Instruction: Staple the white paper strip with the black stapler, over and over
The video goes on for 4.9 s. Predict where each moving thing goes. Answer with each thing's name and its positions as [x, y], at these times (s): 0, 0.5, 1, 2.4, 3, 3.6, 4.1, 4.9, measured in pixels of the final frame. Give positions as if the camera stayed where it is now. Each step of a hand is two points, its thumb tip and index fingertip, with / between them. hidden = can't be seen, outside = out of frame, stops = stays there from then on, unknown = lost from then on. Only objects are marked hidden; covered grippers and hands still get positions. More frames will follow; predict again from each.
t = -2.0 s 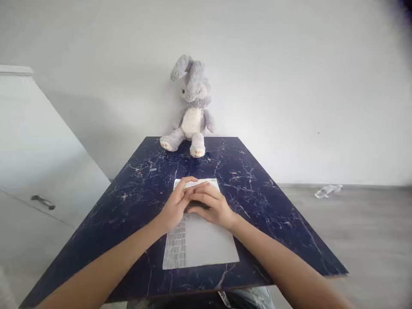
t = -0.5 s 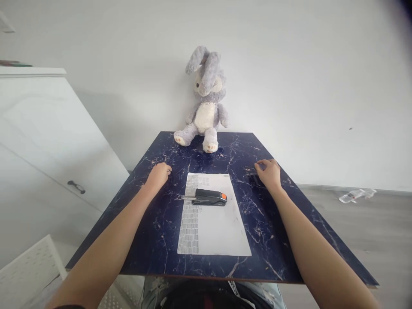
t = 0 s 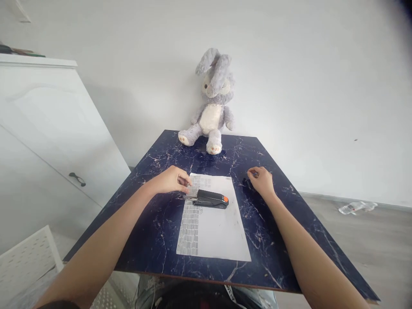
black stapler: [211, 199] [211, 199] [211, 199] [211, 199] [210, 197] [207, 199] [209, 200] [241, 182]
white paper sheet with pencil markings: [212, 215] [212, 215] [212, 215] [212, 215] [212, 215] [212, 215] [215, 222] [204, 230]
left hand: [191, 194]/[193, 187] [195, 202]/[196, 201] [194, 203]/[194, 201] [184, 203]/[192, 197] [197, 196]/[201, 196] [201, 179]/[204, 175] [193, 186]/[207, 181] [217, 201]/[225, 192]
right hand: [249, 172]/[248, 172] [249, 175]/[245, 172] [249, 175]/[245, 172] [237, 173]/[235, 174] [205, 198]/[210, 196] [200, 205]/[199, 189] [207, 206]/[203, 194] [238, 186]/[237, 182]

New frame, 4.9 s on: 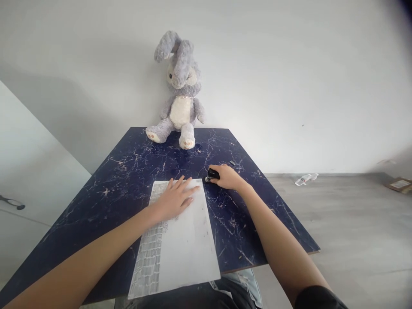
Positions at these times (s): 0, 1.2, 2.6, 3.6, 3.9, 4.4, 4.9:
black stapler: [214, 175] [210, 179] [208, 181] [210, 177] [211, 176] [212, 176] [214, 175]
white paper sheet with pencil markings: [177, 233] [175, 239] stops
left hand: [192, 199]/[200, 187] [192, 204]/[205, 191] [193, 204]/[204, 191] [192, 203]/[203, 192] [193, 203]/[202, 191] [194, 204]/[202, 191] [180, 182]/[182, 184]
right hand: [213, 180]/[211, 176] [203, 171]/[210, 182] [202, 173]/[207, 181] [202, 171]/[205, 177] [204, 169]/[211, 175] [204, 169]/[210, 175] [205, 176]/[212, 173]

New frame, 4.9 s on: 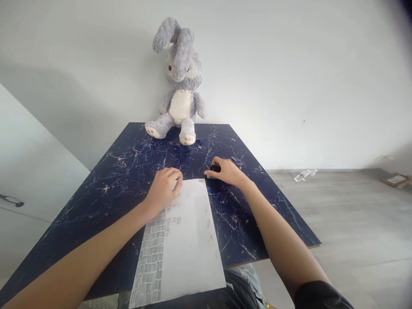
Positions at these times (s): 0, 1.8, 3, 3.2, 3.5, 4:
black stapler: [216, 171] [207, 186] [188, 192] [188, 192] [187, 190] [214, 164]
white paper sheet with pencil markings: [180, 236] [215, 212] [194, 223] [198, 220] [195, 221] [188, 217]
left hand: [181, 179]/[184, 181] [94, 159]/[100, 158] [161, 167]/[166, 171] [167, 174]/[175, 177] [173, 185]/[184, 186] [178, 195]/[178, 192]
right hand: [206, 173]/[213, 169] [197, 170]/[199, 159] [184, 185]/[172, 182] [184, 178]/[175, 178] [191, 202]/[185, 187] [217, 169]/[214, 164]

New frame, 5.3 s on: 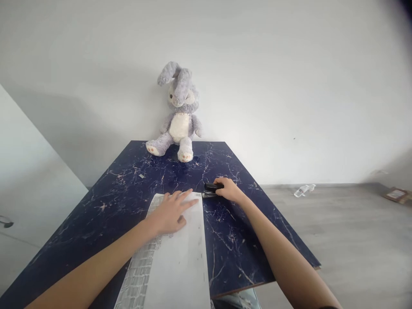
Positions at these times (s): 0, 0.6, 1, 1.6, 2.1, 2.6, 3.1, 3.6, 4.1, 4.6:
black stapler: [214, 190] [213, 192] [210, 192] [210, 191] [209, 193] [208, 194] [206, 196] [219, 185] [171, 225] [192, 205]
white paper sheet with pencil markings: [172, 251] [173, 253] [177, 254] [178, 253] [178, 256] [180, 257] [180, 258] [182, 254] [195, 223] [195, 223]
left hand: [183, 216]/[200, 201] [185, 216]/[204, 202] [189, 218]/[205, 203] [192, 218]/[206, 204] [193, 219]/[207, 204] [193, 219]/[207, 205] [192, 219]/[205, 208] [192, 216]/[200, 204] [163, 187]/[171, 188] [176, 188]/[182, 190]
right hand: [220, 192]/[217, 190] [217, 195]/[213, 192] [204, 187]/[210, 195] [203, 188]/[208, 196] [203, 189]/[208, 196] [202, 190]/[206, 194] [199, 192]/[205, 192] [222, 185]/[222, 182] [173, 231]/[171, 223] [201, 199]/[191, 193]

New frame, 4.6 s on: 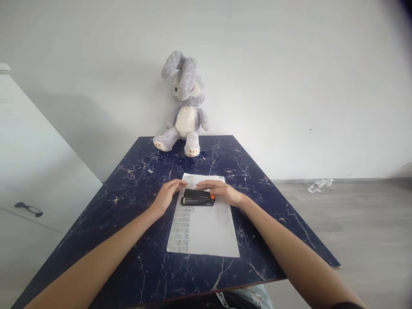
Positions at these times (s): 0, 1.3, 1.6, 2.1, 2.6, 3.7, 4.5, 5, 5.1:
black stapler: [198, 198] [195, 185] [201, 189] [203, 196] [200, 194] stops
small strip of staples: hidden [180, 182] [167, 173] hidden hidden [178, 180] [184, 194] [183, 195] hidden
left hand: [181, 182]/[187, 184] [181, 183]/[184, 181] [168, 174]/[167, 171] [193, 205]/[198, 199] [153, 170]/[156, 165] [180, 182]/[180, 181] [184, 196]/[184, 193] [183, 197]/[184, 195] [179, 197]/[182, 195]
right hand: [207, 193]/[197, 187] [203, 190]/[189, 187] [202, 195]/[198, 189] [195, 205]/[192, 194] [224, 172]/[222, 172] [199, 186]/[198, 183] [196, 196]/[197, 195] stops

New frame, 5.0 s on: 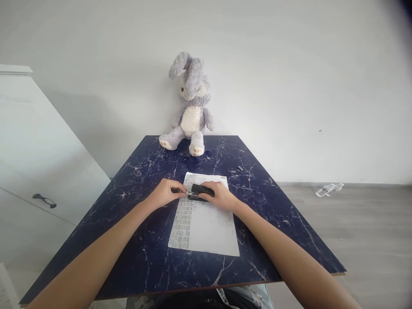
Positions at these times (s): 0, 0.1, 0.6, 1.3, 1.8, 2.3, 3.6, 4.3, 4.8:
black stapler: [202, 192] [202, 192] [200, 195] [230, 170] [227, 176] [220, 181] [219, 184] [217, 186] [214, 184]
white paper sheet with pencil markings: [205, 214] [205, 214] [205, 214] [205, 211] [196, 233] [184, 243] [186, 244] [190, 242] [187, 239]
left hand: [187, 194]/[188, 193] [184, 194]/[186, 193] [187, 196]/[188, 189] [194, 199]/[202, 190] [201, 202]/[202, 195] [195, 206]/[206, 192] [196, 207]/[212, 197] [199, 206]/[215, 196] [199, 206]/[215, 195]
right hand: [200, 194]/[200, 193] [200, 194]/[200, 193] [198, 196]/[196, 193] [231, 168]/[229, 164] [226, 174]/[223, 170] [220, 181]/[215, 176] [211, 177]/[214, 186] stops

